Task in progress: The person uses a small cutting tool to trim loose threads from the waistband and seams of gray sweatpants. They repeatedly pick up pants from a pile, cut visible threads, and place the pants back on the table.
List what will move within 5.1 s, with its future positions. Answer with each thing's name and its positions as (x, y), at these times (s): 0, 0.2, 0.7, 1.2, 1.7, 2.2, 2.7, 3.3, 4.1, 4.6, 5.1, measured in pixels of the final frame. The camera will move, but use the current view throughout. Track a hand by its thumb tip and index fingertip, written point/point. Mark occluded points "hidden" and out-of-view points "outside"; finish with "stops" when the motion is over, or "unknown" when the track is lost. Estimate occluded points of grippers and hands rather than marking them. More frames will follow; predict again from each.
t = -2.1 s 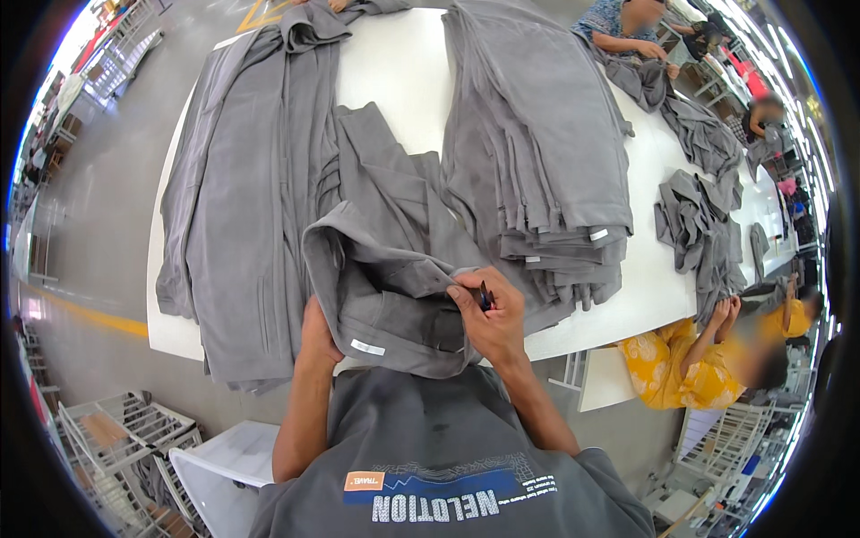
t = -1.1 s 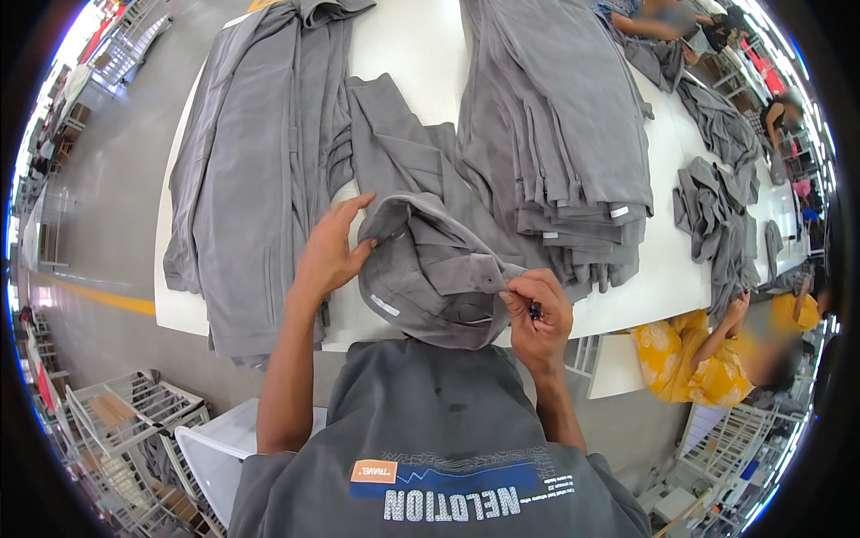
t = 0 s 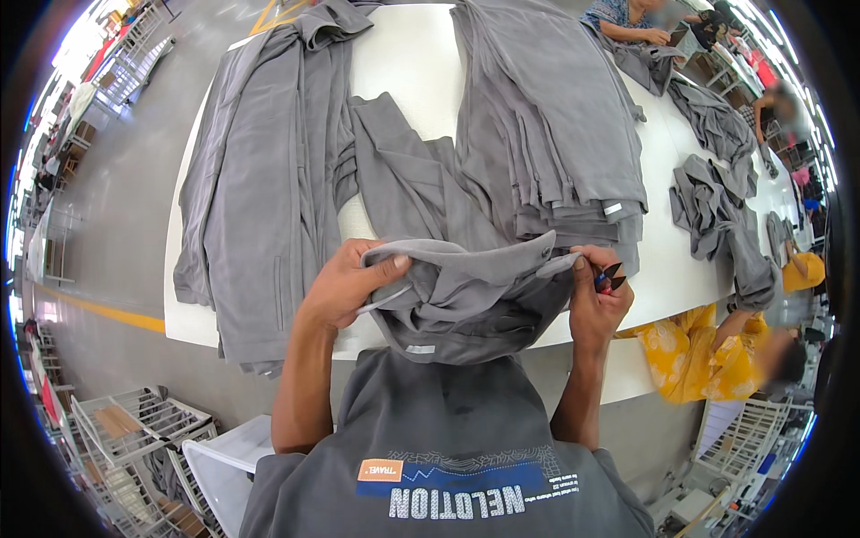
gray sweatpants: (450, 262) (450, 264) (445, 253) (448, 239) (454, 239) (453, 239) (450, 241) (441, 237) (429, 248) (388, 209) (402, 242)
small thread snips: (606, 278) (606, 272) (551, 275) (472, 292) (476, 297) (475, 296) (511, 289) (501, 276) (547, 246) (581, 164) (502, 261)
left hand: (406, 254)/(416, 262) (408, 267)/(412, 268) (392, 240)/(422, 239) (421, 261)/(430, 264) (434, 279)/(441, 277) (438, 280)/(444, 278) (408, 254)/(427, 259) (390, 251)/(415, 249) (278, 233)/(315, 220) (174, 209)/(203, 183) (328, 302)/(301, 283)
right hand: (577, 257)/(577, 254) (576, 248)/(576, 247) (510, 264)/(527, 242) (463, 305)/(471, 289) (462, 312)/(475, 298) (466, 310)/(476, 294) (487, 291)/(499, 279) (473, 258)/(484, 264) (525, 238)/(530, 250) (544, 165)/(539, 169) (481, 259)/(476, 265)

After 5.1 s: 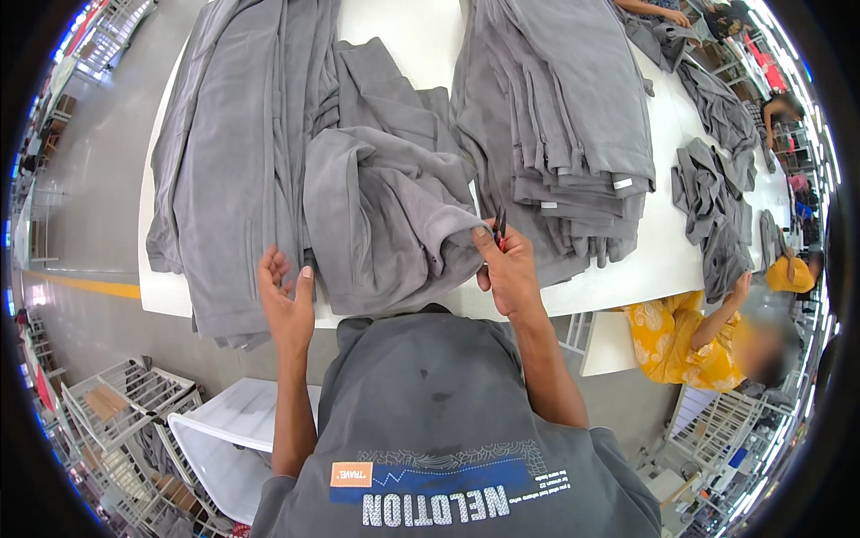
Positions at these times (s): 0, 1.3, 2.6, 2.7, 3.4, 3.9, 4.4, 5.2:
gray sweatpants: (387, 202) (419, 211) (411, 227) (411, 227) (411, 212) (417, 212) (411, 208) (428, 222)
small thread snips: (500, 229) (510, 224) (533, 272) (531, 277) (483, 285) (486, 279) (503, 259) (519, 230)
left hand: (305, 269)/(275, 248) (455, 249)/(433, 245) (413, 204)/(431, 233) (413, 205)/(429, 233) (398, 194)/(427, 199) (402, 196)/(432, 202) (389, 179)/(420, 187) (411, 195)/(399, 144)
right hand: (476, 225)/(470, 231) (487, 206)/(469, 228) (493, 273)/(514, 247) (491, 285)/(512, 254) (452, 294)/(475, 269) (460, 283)/(477, 265) (447, 265)/(479, 235) (492, 228)/(483, 225)

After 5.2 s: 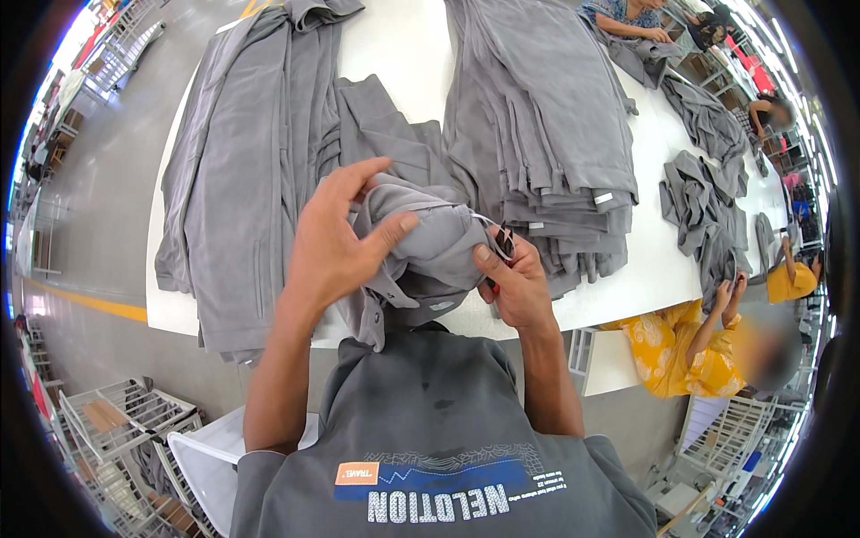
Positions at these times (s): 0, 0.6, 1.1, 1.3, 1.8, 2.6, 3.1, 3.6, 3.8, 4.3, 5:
gray sweatpants: (419, 239) (380, 200) (384, 197) (387, 200) (382, 203) (383, 204) (382, 204) (382, 203) (382, 203) (380, 203) (427, 235)
small thread snips: (503, 245) (491, 259) (568, 276) (519, 280) (502, 281) (494, 286) (493, 283) (494, 284) (506, 277) (525, 282) (531, 250)
left hand: (403, 215)/(392, 171) (456, 276)/(458, 240) (444, 254)/(445, 236) (445, 264)/(451, 245) (443, 284)/(454, 264) (441, 287)/(455, 269) (443, 290)/(452, 271) (447, 291)/(451, 271) (449, 291)/(452, 270) (407, 194)/(438, 230) (426, 153)/(390, 105)
right hand: (477, 243)/(470, 242) (463, 264)/(460, 262) (520, 257)/(533, 254) (483, 289)/(508, 266) (481, 294)/(491, 267) (479, 299)/(488, 275) (479, 295)/(488, 275) (479, 293)/(489, 276) (481, 285)/(496, 268) (471, 283)/(494, 276) (491, 241)/(503, 249)

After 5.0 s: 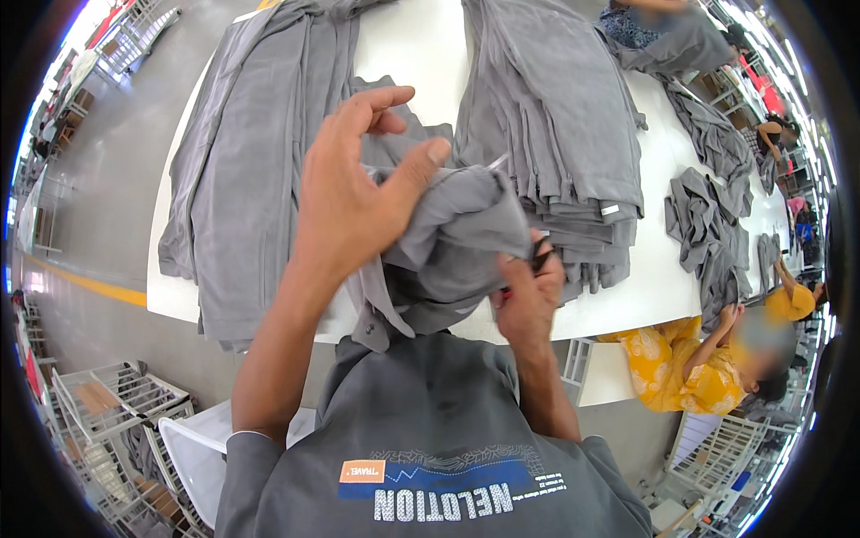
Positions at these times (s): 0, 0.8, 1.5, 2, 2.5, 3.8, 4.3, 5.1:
gray sweatpants: (437, 235) (427, 235) (416, 251) (404, 230) (403, 229) (410, 235) (402, 207) (413, 223)
small thread snips: (537, 256) (558, 194) (542, 254) (463, 288) (449, 287) (502, 261) (514, 225) (504, 235)
left hand: (441, 154)/(408, 104) (393, 198)/(421, 192) (407, 234)/(413, 220) (407, 251)/(408, 254) (410, 258)/(410, 253) (381, 226)/(398, 219) (342, 152)/(334, 139) (423, 276)/(402, 260)
right hand: (498, 245)/(510, 253) (500, 211)/(516, 190) (482, 258)/(505, 236) (434, 302)/(453, 274) (434, 299)/(447, 274) (451, 262)/(478, 246) (475, 220)/(491, 236) (475, 222)/(491, 247)

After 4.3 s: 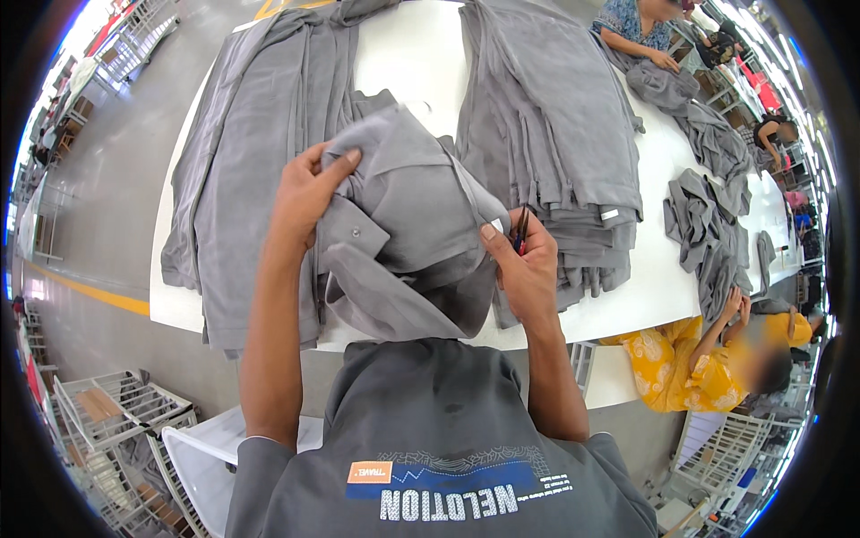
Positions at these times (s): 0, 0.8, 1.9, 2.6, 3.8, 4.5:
gray sweatpants: (410, 215) (420, 231) (411, 233) (402, 231) (383, 240) (383, 234)
small thread snips: (519, 233) (509, 243) (500, 281) hidden (433, 285) (443, 283)
left hand: (350, 161)/(341, 149) (429, 283)/(408, 268) (398, 277)/(403, 278) (346, 278)/(370, 259) (368, 296)/(363, 269) (384, 296)/(361, 266)
right hand: (481, 228)/(497, 244) (481, 230)/(497, 254) (494, 255)/(498, 263) (511, 280)/(517, 287) (414, 291)/(423, 267) (424, 295)/(427, 266)

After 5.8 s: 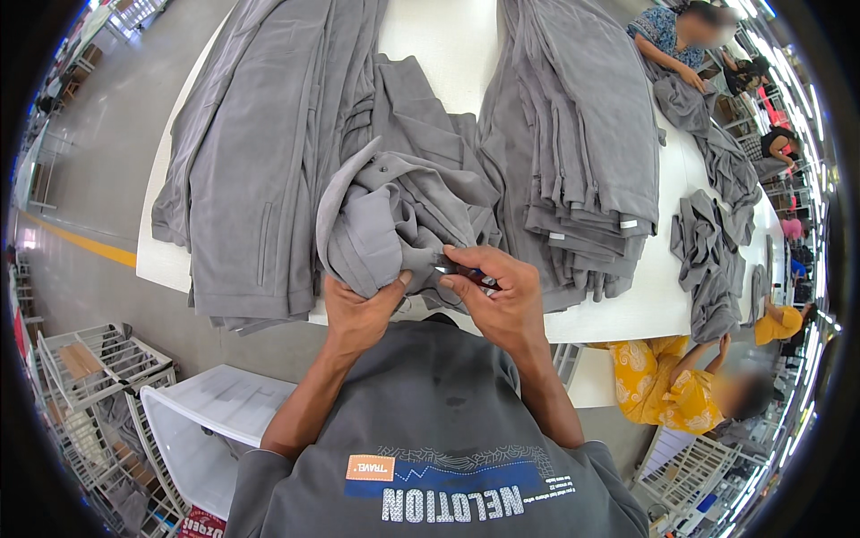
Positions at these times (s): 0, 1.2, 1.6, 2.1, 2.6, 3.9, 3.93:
gray sweatpants: (403, 208) (400, 208) (402, 210) (408, 211) (404, 185) (385, 216) (386, 218)
small thread snips: (466, 273) (447, 272) (440, 275) (456, 272) (455, 272) (438, 230) (434, 232)
left hand: (405, 275)/(398, 248) (364, 252)/(384, 250) (366, 246)/(379, 239) (399, 270)/(405, 257) (408, 271)/(410, 265) (323, 200)/(331, 212) (324, 198)/(334, 212)
right hand: (447, 280)/(450, 250) (425, 282)/(430, 245) (415, 280)/(420, 251) (426, 264)/(431, 258) (428, 263)/(435, 263) (410, 235)/(422, 210) (407, 237)/(417, 214)

